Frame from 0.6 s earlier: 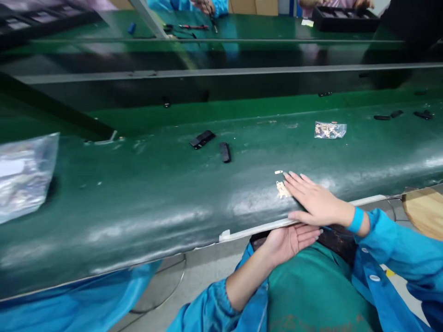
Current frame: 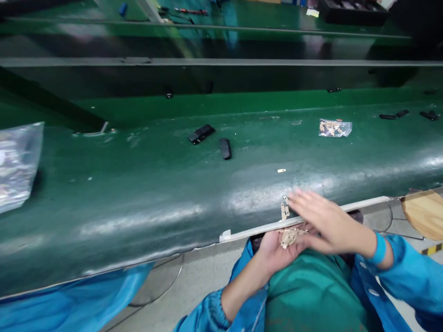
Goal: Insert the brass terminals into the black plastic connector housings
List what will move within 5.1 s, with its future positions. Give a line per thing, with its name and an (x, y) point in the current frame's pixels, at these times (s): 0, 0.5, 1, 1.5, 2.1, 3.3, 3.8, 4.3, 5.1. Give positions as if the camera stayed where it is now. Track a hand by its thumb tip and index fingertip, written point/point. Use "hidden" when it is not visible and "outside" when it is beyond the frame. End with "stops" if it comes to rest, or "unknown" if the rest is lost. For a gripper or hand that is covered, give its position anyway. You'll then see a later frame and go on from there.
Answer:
bunch of brass terminals: (289, 236) (279, 242) (284, 236) (275, 240) (258, 246) hidden hidden (270, 234) (266, 256)
single brass terminal strip: (281, 171) (281, 171) (281, 171) (281, 171) hidden hidden hidden hidden (280, 214)
left hand: (293, 222)/(306, 216) (288, 224)/(302, 215) (289, 225)/(300, 214) (278, 228)/(292, 218) (261, 225)/(275, 212) unknown
right hand: (292, 239)/(284, 200) (288, 288)/(277, 232) (286, 259)/(279, 221) (288, 282)/(279, 257) (269, 252)/(268, 225) unknown

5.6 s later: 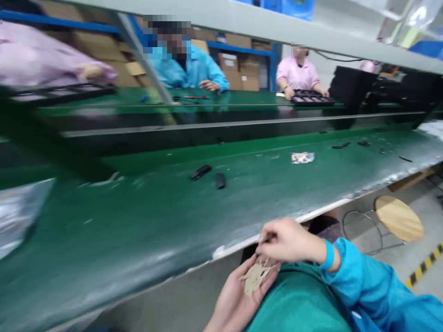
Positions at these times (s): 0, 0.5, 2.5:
bunch of brass terminals: (256, 276) (265, 232) hidden
left hand: (260, 257)/(268, 253) (274, 217)/(277, 217) unknown
right hand: (261, 248)/(263, 244) (293, 219)/(292, 225) (331, 169)/(336, 170)

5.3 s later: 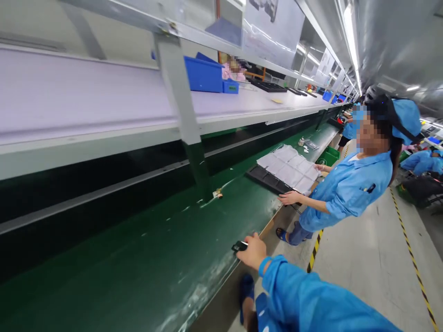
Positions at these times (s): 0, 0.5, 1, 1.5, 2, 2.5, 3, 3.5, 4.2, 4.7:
black phone-like device: (239, 246) (224, 230) (223, 234) (223, 234) hidden hidden hidden hidden hidden hidden
right hand: (237, 255)/(243, 248) (229, 230)/(238, 223) (126, 282)/(133, 290) outside outside outside unknown

